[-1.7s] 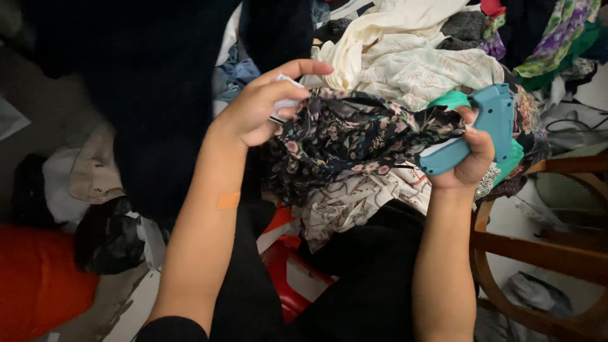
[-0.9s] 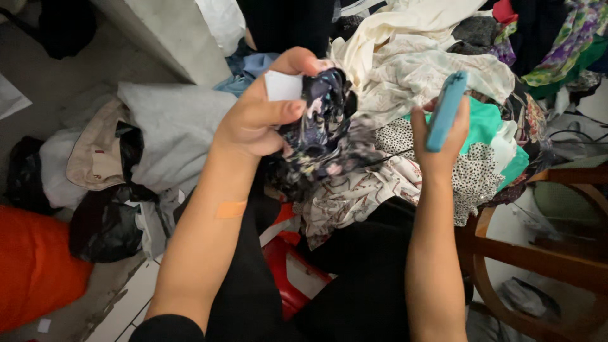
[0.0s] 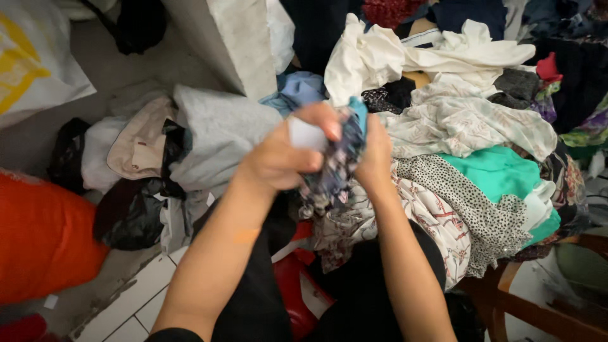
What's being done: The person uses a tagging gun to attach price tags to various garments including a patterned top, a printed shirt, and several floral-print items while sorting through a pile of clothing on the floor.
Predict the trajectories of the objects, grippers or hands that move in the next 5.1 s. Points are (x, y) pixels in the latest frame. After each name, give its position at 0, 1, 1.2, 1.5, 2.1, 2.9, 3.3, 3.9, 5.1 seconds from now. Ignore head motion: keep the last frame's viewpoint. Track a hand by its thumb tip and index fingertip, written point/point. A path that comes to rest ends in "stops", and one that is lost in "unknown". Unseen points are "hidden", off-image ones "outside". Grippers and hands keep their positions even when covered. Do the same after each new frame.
blue tagging gun: (357, 116) (460, 138) (455, 137) (408, 151) (371, 168) (378, 167) (376, 164) (389, 163) (457, 161)
stack of white price tags: (307, 134) (295, 117) (295, 106) (308, 98) (345, 116) (347, 116) (344, 114) (351, 125) (344, 126)
dark floral-print garment: (333, 166) (340, 159) (342, 161) (330, 164) (330, 174) (330, 174) (330, 174) (330, 174) (357, 165)
single white price tag: hidden hidden hidden hidden hidden (367, 114) (366, 114) (378, 123) (465, 122)
left hand: (322, 162)/(331, 133) (290, 131)/(315, 122) (308, 122)/(323, 110) (313, 84)/(319, 62) (356, 120)/(367, 92) (361, 124)/(359, 112) (359, 124)/(356, 114) (372, 131)/(382, 124) (351, 127)/(357, 125)
right hand: (349, 131)/(361, 125) (424, 163)/(434, 134) (419, 159)/(427, 135) (386, 160)/(388, 138) (361, 168)/(371, 145) (366, 167)/(375, 146) (365, 164)/(375, 144) (367, 163)/(379, 137) (416, 141)/(437, 136)

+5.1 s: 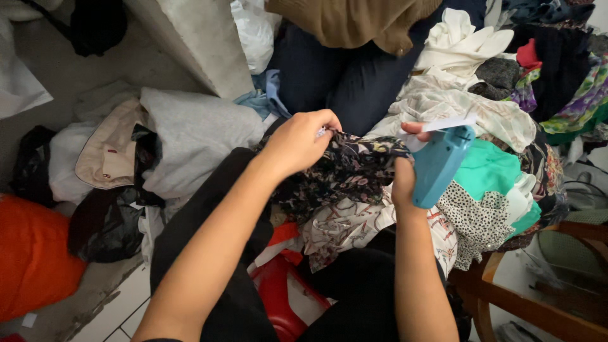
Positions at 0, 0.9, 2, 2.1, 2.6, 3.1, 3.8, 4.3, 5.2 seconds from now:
blue tagging gun: (440, 165) (440, 144) (437, 143) (441, 143) (414, 147) (377, 187) (376, 188) (377, 184) (414, 166)
stack of white price tags: (321, 131) (319, 136) (321, 144) (320, 144) (303, 159) (301, 126) (301, 130) (306, 147) (322, 144)
dark floral-print garment: (337, 171) (339, 176) (343, 174) (343, 174) (326, 171) (315, 166) (319, 167) (327, 161) (338, 176)
single white price tag: (447, 123) (432, 109) (425, 111) (426, 111) (392, 134) (358, 156) (359, 155) (364, 149) (409, 121)
left hand: (328, 132)/(335, 130) (352, 142)/(352, 143) (324, 145)/(358, 137) (329, 147)/(362, 137) (335, 117)/(336, 133) (334, 108)/(339, 112) (339, 113)/(342, 109) (329, 109)/(333, 110) (359, 144)/(363, 138)
right hand: (397, 144)/(418, 140) (396, 148)/(408, 133) (393, 151)/(408, 134) (394, 150)/(409, 133) (374, 160)/(381, 140) (354, 192)/(333, 184) (364, 189)/(345, 186) (362, 185)/(348, 178) (402, 162)/(397, 148)

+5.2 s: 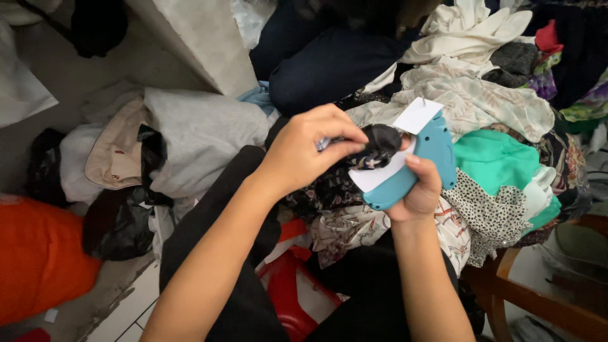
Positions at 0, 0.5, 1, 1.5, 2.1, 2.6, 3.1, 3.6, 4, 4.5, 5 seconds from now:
blue tagging gun: (422, 163) (426, 166) (444, 172) (416, 190) (424, 165) (419, 173) (381, 193) (376, 188) (373, 183) (401, 174) (389, 164)
stack of white price tags: (323, 144) (340, 151) (311, 140) (325, 152) (317, 150) (313, 150) (309, 143) (313, 145) hidden hidden hidden
dark floral-print garment: (342, 176) (344, 181) (323, 179) (329, 181) (346, 179) (331, 181) (326, 176) (325, 175) (327, 178) (307, 152) (311, 188)
single white price tag: (417, 116) (420, 119) (443, 127) (413, 141) (406, 129) (408, 128) (359, 144) (355, 142) (362, 138) (393, 137) (373, 129)
left hand: (362, 144)/(366, 138) (375, 166)/(380, 120) (349, 138)/(348, 148) (357, 152)/(357, 158) (359, 160)/(369, 152) (356, 153)/(356, 146) (349, 135)/(349, 131) (347, 132)/(343, 127) (355, 132)/(346, 133) (369, 139)/(385, 132) (347, 121)/(352, 121)
right hand: (410, 159)/(404, 145) (417, 167)/(407, 147) (413, 170)/(407, 148) (372, 171)/(380, 145) (391, 175)/(399, 163) (386, 164)/(387, 153) (366, 175)/(367, 166) (366, 168)/(364, 162) (370, 158)/(366, 155) (367, 159)/(381, 150) (388, 159)/(363, 167)

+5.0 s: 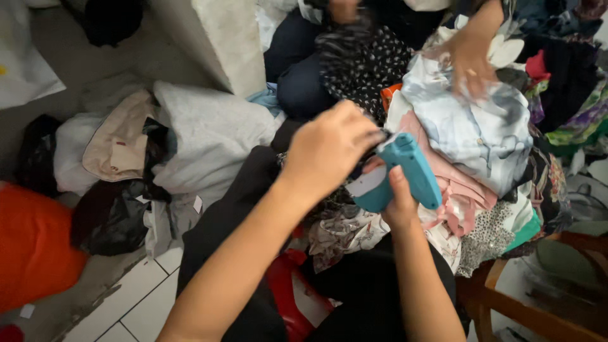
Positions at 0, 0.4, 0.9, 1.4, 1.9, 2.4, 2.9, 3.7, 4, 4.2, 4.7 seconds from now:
blue tagging gun: (401, 173) (393, 178) (421, 180) (431, 205) (469, 229) outside (533, 329) (351, 227) (348, 229) (354, 228) (348, 231)
dark floral-print garment: (333, 190) (312, 162) (324, 184) (338, 176) (379, 192) (474, 294) (484, 271) (503, 226) stops
single white price tag: (388, 139) (360, 103) hidden hidden hidden (462, 256) hidden hidden hidden hidden hidden
left hand: (372, 129)/(376, 129) (329, 99)/(328, 104) (350, 175)/(356, 138) (346, 156)/(363, 150) (401, 177)/(419, 162) (450, 184)/(463, 144) (423, 198)/(439, 157) (303, 182)/(295, 152) (295, 180)/(288, 155) (291, 173)/(285, 151) (252, 175)/(247, 162)
right hand: (401, 169)/(375, 175) (376, 177)/(362, 156) (417, 180)/(388, 172) (402, 211)/(395, 171) (446, 230)/(440, 209) outside unknown

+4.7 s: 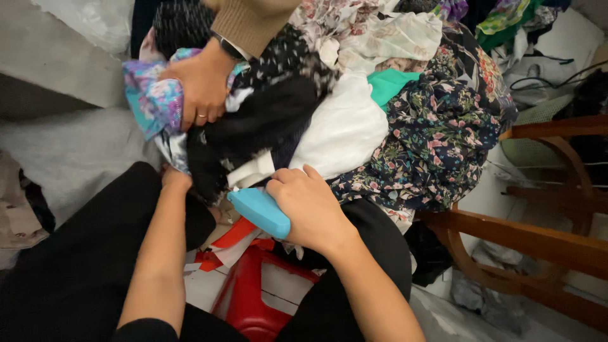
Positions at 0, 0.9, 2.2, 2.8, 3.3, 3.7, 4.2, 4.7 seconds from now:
blue tagging gun: (259, 211) (262, 193) (382, 133) (373, 126) (415, 105) (367, 111) (370, 101) (351, 98)
stack of white price tags: hidden hidden hidden hidden hidden (49, 228) outside (205, 189)
dark floral-print garment: (427, 147) (427, 147) (429, 82) (416, 60) stops
white ruffled top: (342, 128) (342, 128) (342, 128) (342, 128) (233, 126) (28, 309) outside (190, 166)
cream shirt with red print: hidden (385, 192) (393, 140) (404, 160) stops
white garment with black dots: (427, 152) (427, 152) (328, 91) (419, 114) stops
left hand: (187, 177)/(178, 165) (355, 175)/(339, 133) (359, 102)/(357, 78) (283, 112)/(241, 73) (233, 149)/(217, 129) (137, 210)/(86, 176) outside (213, 198)/(203, 171)
right hand: (271, 227)/(270, 194) (273, 156)/(266, 164) (360, 124)/(375, 122) (336, 129)/(353, 123) (391, 89)/(388, 93) (339, 100)/(347, 94) (336, 87)/(339, 84) (325, 83)/(320, 92)

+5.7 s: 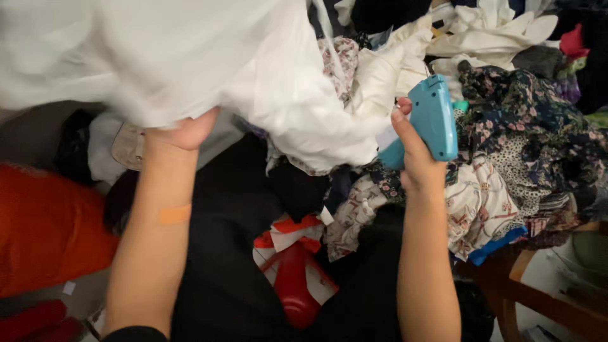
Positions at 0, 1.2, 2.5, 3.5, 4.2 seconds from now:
blue tagging gun: (427, 122) (484, 121) (464, 133) (452, 129) (375, 150)
stack of white price tags: hidden (145, 100) hidden hidden (311, 149)
white ruffled top: (209, 71) (269, 118) (340, 189) stops
brown and pink patterned garment: hidden (390, 10) (312, 98) (286, 162) (281, 153)
left hand: (230, 71)/(232, 51) (86, 52)/(107, 22) (298, 104)/(294, 95) (314, 143)/(309, 133) (321, 143)/(311, 104)
right hand: (392, 110)/(401, 109) (443, 106)/(453, 104) (428, 120)/(438, 124) (417, 120)/(425, 121) (331, 156)/(351, 123)

